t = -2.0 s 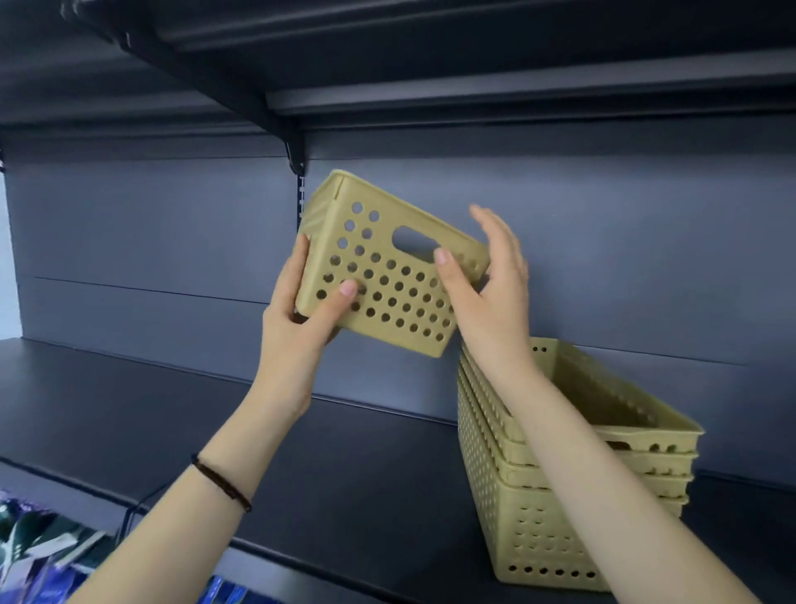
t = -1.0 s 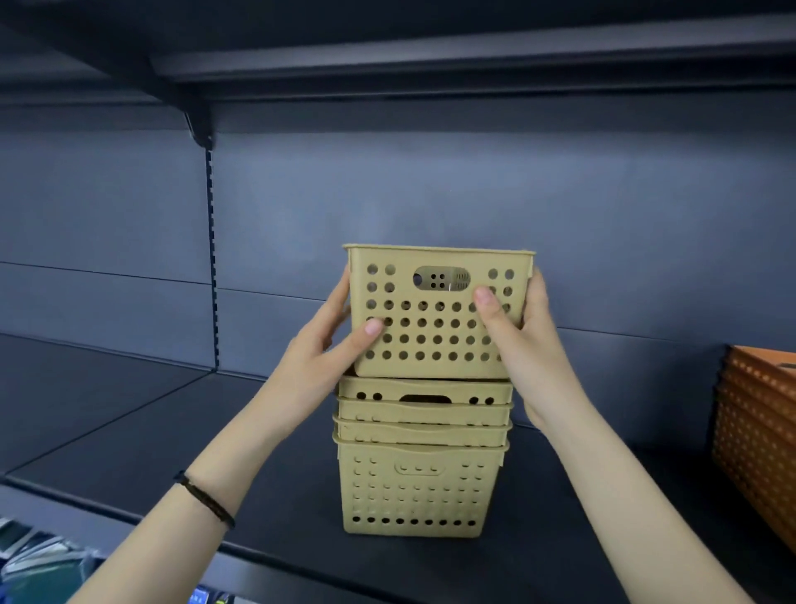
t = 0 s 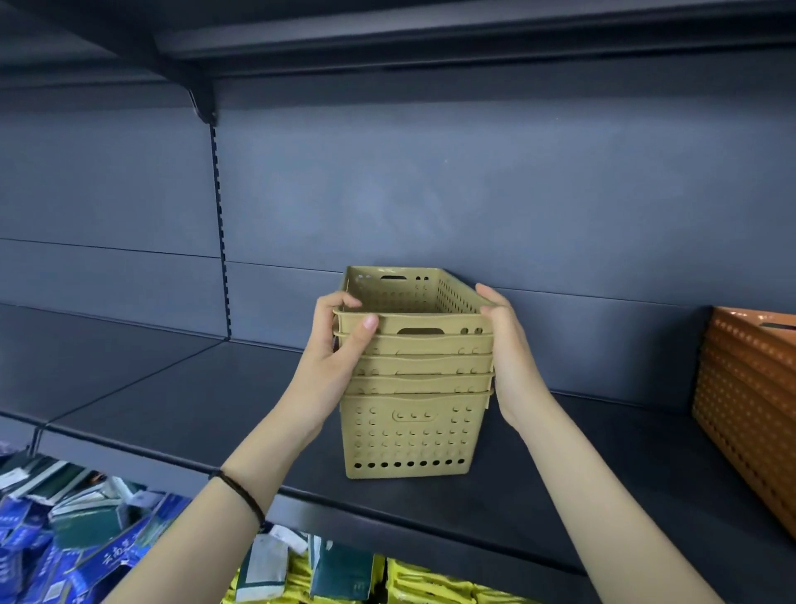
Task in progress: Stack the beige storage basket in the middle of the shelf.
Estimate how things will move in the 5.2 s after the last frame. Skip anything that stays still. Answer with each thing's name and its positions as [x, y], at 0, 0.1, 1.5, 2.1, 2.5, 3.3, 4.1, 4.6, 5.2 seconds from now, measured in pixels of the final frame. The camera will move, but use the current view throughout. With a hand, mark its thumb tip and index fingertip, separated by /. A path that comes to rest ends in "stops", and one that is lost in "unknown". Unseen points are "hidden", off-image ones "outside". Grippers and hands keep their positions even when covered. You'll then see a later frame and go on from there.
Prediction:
stack of beige perforated baskets: [413, 399] [413, 396] [477, 369] [487, 365] [459, 368] [71, 366] outside [0, 300] [35, 294]
left hand: [379, 313]/[368, 307] [377, 311]/[368, 293] [489, 363]/[494, 310] [465, 390]/[427, 378] [411, 389]/[395, 372] outside outside outside outside
right hand: [480, 304]/[471, 278] [485, 302]/[481, 281] [608, 361]/[607, 346] [607, 363]/[611, 346] [556, 367]/[581, 353] [67, 353]/[138, 336] outside outside outside

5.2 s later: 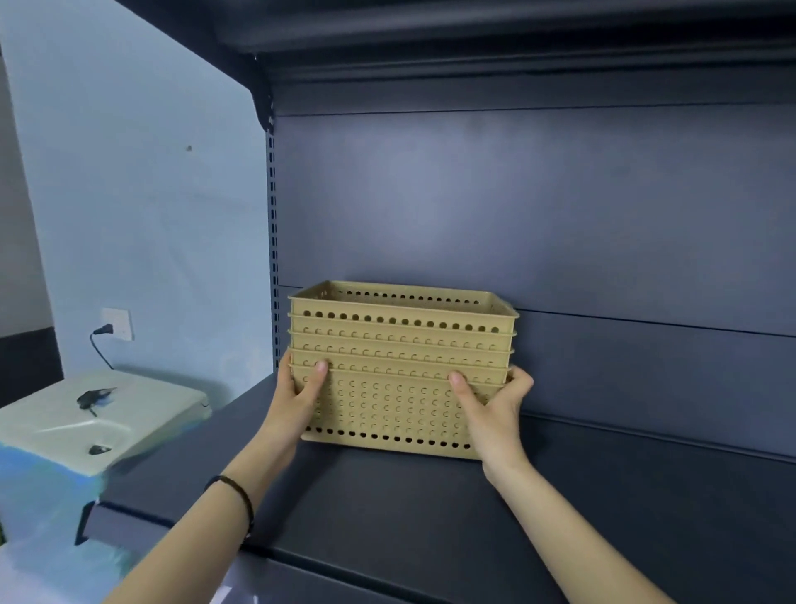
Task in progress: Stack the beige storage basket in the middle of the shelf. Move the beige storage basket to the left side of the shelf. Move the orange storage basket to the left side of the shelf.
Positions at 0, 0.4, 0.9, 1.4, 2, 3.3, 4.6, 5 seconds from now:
stack of beige perforated baskets: [400, 371] [395, 366] [392, 357] stops
left hand: [327, 359]/[310, 340] [319, 355]/[304, 342] [392, 438]/[390, 413] outside unknown
right hand: [450, 375]/[492, 364] [434, 380]/[482, 364] [484, 462]/[494, 449] outside unknown

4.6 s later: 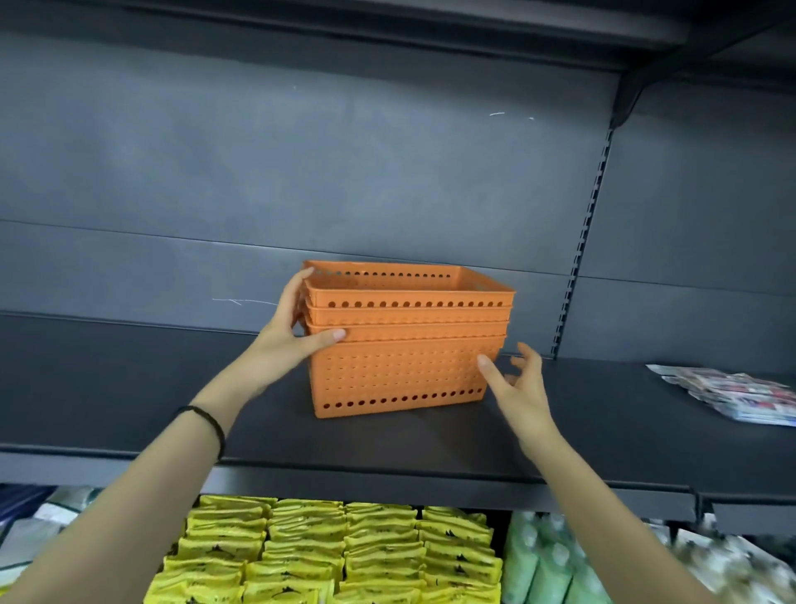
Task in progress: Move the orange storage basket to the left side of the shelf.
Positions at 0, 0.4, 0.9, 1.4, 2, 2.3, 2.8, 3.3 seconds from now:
stack of orange perforated baskets: [405, 341] [401, 342] [395, 351] [163, 347] outside outside outside outside
left hand: [347, 334]/[319, 267] [344, 334]/[306, 304] [295, 334]/[278, 311] outside outside outside outside outside
right hand: [478, 355]/[518, 340] [471, 343]/[505, 319] [450, 339]/[490, 327] [157, 314]/[234, 297] outside outside outside outside

